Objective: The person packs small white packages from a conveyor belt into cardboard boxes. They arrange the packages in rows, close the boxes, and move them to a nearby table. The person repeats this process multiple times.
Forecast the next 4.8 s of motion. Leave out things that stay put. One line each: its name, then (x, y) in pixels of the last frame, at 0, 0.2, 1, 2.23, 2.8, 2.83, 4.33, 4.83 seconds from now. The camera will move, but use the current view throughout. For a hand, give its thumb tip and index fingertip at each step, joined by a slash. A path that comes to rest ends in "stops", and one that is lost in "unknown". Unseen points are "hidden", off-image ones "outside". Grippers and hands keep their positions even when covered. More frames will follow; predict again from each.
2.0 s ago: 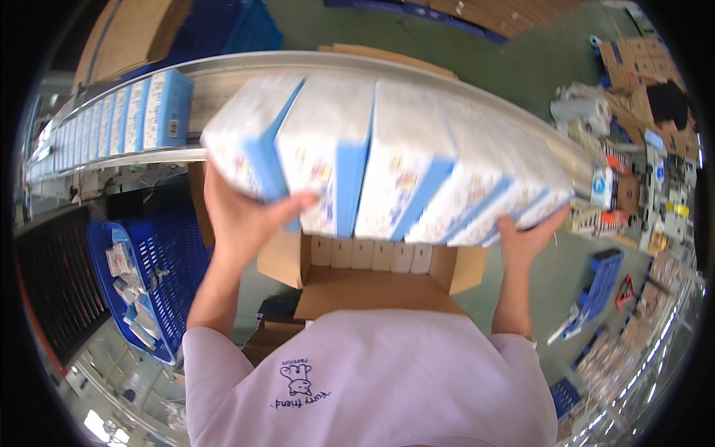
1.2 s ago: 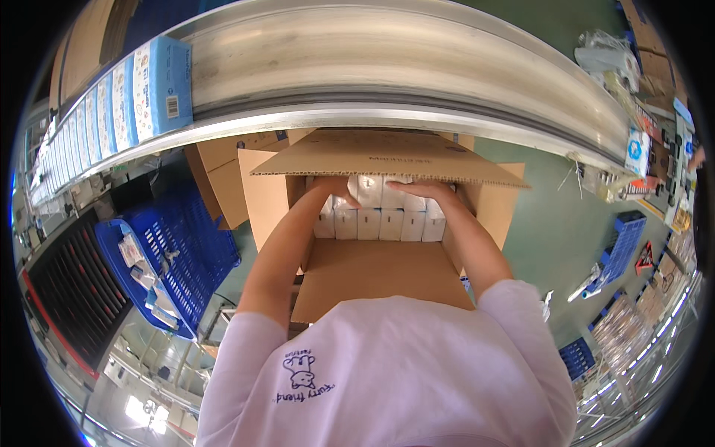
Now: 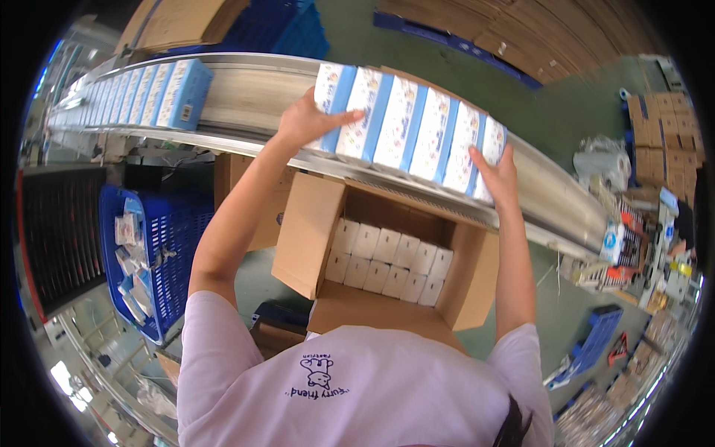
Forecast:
row of six white and blue packages: (408, 129) (435, 151) (394, 234) (397, 221) stops
row of six white and blue packages: (156, 95) (156, 95) (156, 95) (288, 103) (433, 210) (431, 229) (381, 300) (381, 300)
row of six white and blue packages: hidden hidden hidden (152, 95) (152, 95) (152, 95) (266, 102) (422, 184)
left hand: (361, 118)/(326, 91) (370, 161)/(334, 112) (380, 245)/(390, 203) (227, 79)/(203, 85) (363, 221)/(312, 151) (362, 242)/(308, 169) (217, 83)/(196, 88) (355, 196)/(317, 137)
right hand: (473, 148)/(499, 140) (516, 205)/(561, 188) (412, 260)/(419, 214) (450, 148)/(452, 133) (507, 258)/(567, 240) (500, 274)/(561, 255) (441, 149)/(440, 138) (514, 239)/(563, 225)

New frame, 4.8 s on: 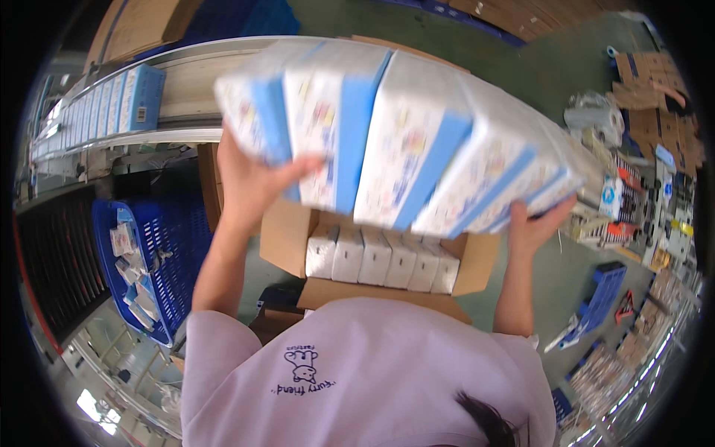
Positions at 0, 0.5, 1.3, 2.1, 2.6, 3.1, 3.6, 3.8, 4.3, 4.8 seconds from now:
row of six white and blue packages: (397, 140) (380, 232) (382, 235) (382, 235) (382, 235) (382, 235) (382, 235) (382, 235) (382, 235) hidden
row of six white and blue packages: (117, 103) (117, 103) (117, 103) (390, 93) (391, 226) (387, 206) (388, 188) (380, 186) (380, 186) hidden
brown cardboard box: (380, 257) (380, 257) (380, 257) (380, 257) (380, 257) (380, 257) (380, 257) (381, 237) (367, 242) (349, 242)
left hand: (324, 161)/(280, 107) (354, 201)/(336, 193) (115, 126)/(110, 123) (331, 93)/(300, 69) (346, 218)/(308, 191) (374, 216)/(367, 168) (356, 190)/(339, 184) (259, 184)/(257, 182) (345, 220)/(343, 183) (323, 252)/(328, 232)
right hand: (509, 193)/(563, 176) (416, 213)/(431, 211) (433, 115)/(432, 107) (460, 112)/(486, 104) (449, 240)/(485, 220) (424, 225)/(432, 187) (439, 205)/(457, 199) (501, 243)/(506, 240) (383, 317)/(387, 275) (397, 246)/(411, 234)

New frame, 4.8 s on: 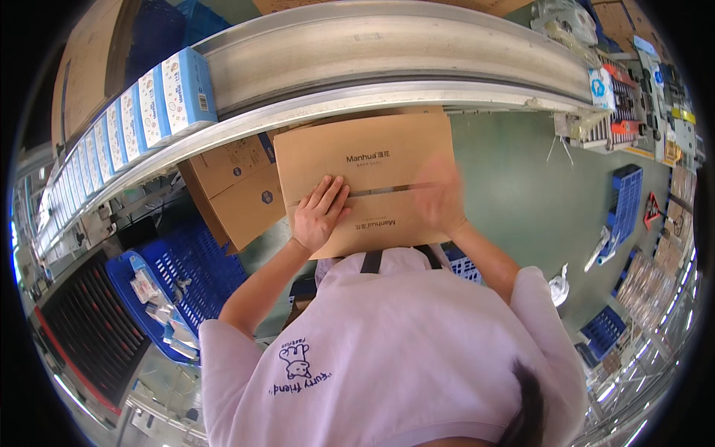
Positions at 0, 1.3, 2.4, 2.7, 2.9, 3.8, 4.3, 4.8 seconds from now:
brown cardboard box: (371, 188) (542, 234) (615, 118) (617, 97) (623, 94) (624, 94) (626, 93) hidden
left hand: (348, 209)/(347, 186) (574, 160)/(556, 158) (601, 86)/(586, 88) (615, 91)/(603, 78) (617, 87)/(607, 69) (551, 133)/(543, 129) (556, 227)/(549, 228) (545, 251)/(541, 250)
right hand: (419, 181)/(429, 163) (547, 274)/(532, 265) (637, 117)/(628, 121) (627, 86)/(624, 93) (626, 86)/(631, 84) (625, 91)/(628, 83) (573, 170)/(567, 168) (536, 138)/(536, 139)

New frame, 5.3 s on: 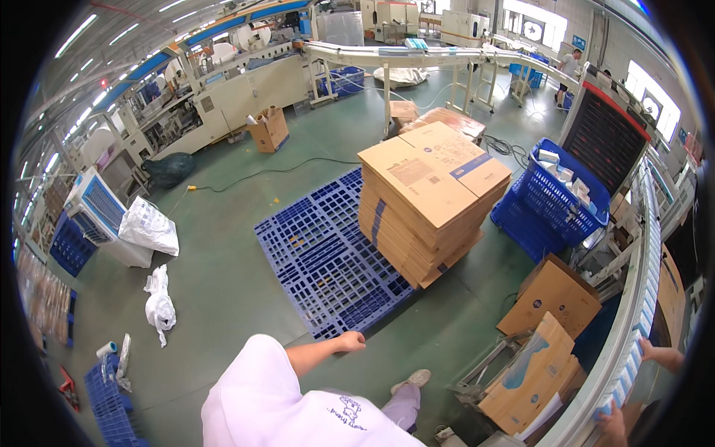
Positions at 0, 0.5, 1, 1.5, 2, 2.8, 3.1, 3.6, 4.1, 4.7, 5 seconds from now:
brown cardboard box: (436, 168) (436, 168) (438, 169) (437, 134) (574, 232) (626, 308) (631, 299) (618, 324) (599, 327) (586, 341) (586, 343)
left hand: (362, 348)/(361, 344) (460, 255)/(461, 251) (463, 219)/(470, 200) (458, 134)/(459, 133) (582, 225)/(584, 226) (627, 289)/(629, 299) (644, 282)/(646, 283) (608, 350)/(609, 365) (599, 324)/(612, 335) (606, 289)/(586, 303) (606, 309)/(610, 316)
right hand: (445, 405)/(441, 406) (479, 390)/(475, 392) (492, 339)/(489, 343) (541, 289)/(543, 284) (599, 290)/(608, 288) (628, 353)/(634, 377) (621, 334)/(626, 354) (607, 318)/(611, 329) (587, 366)/(573, 383) (613, 292)/(618, 311) (595, 335)/(604, 346)

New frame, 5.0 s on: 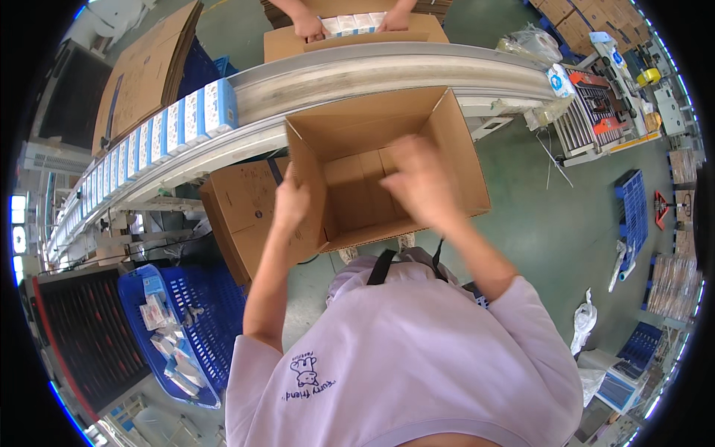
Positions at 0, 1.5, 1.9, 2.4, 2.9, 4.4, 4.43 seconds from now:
brown cardboard box: (380, 173) (345, 186) (340, 181) (344, 189) (340, 182) stops
left hand: (304, 184)/(292, 163) (300, 253)/(271, 223) (296, 246)/(282, 229) (286, 229)/(280, 220) (285, 227)/(270, 207) (298, 232)/(284, 209) (299, 232)/(285, 209)
right hand: (401, 181)/(404, 154) (422, 172)/(434, 160) (417, 183)/(417, 168) (418, 186)/(420, 165) (421, 184)/(420, 165) (423, 176)/(426, 163) (424, 176)/(426, 164)

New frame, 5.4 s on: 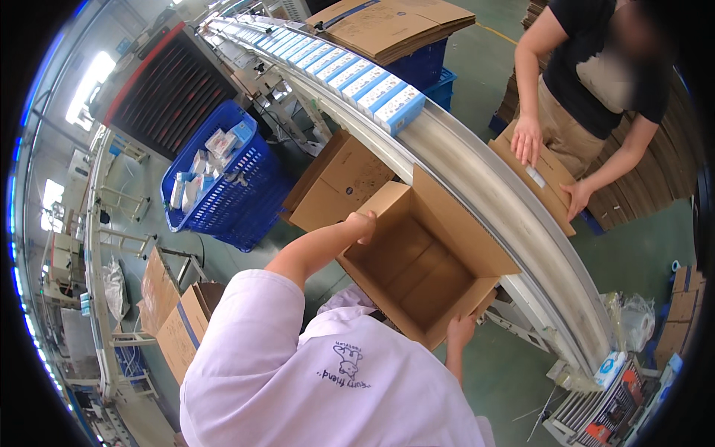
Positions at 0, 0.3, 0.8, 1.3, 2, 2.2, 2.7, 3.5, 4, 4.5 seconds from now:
brown cardboard box: (422, 263) (424, 259) (404, 255) stops
row of six white and blue packages: (360, 82) (360, 82) (395, 114) (470, 182) (381, 296) (387, 289) (391, 270) stops
row of six white and blue packages: (285, 44) (285, 44) (285, 44) (285, 44) (285, 44) (285, 44) (285, 44) (458, 150) (411, 251) (405, 266)
left hand: (358, 239)/(370, 209) (360, 240)/(370, 213) (355, 90)/(345, 77) (439, 145)/(418, 125) (380, 264)/(365, 259) (385, 272)/(370, 267) (373, 241)/(385, 239) (433, 142)/(420, 128) (387, 239)/(378, 201) (377, 272)/(405, 257)
right hand: (458, 316)/(478, 308) (473, 313)/(486, 306) (505, 217)/(510, 212) (511, 203)/(530, 217) (416, 310)/(424, 323) (413, 301)/(414, 309) (411, 294)/(421, 269) (497, 195)/(519, 206) (433, 293)/(471, 297) (403, 297)/(424, 278)

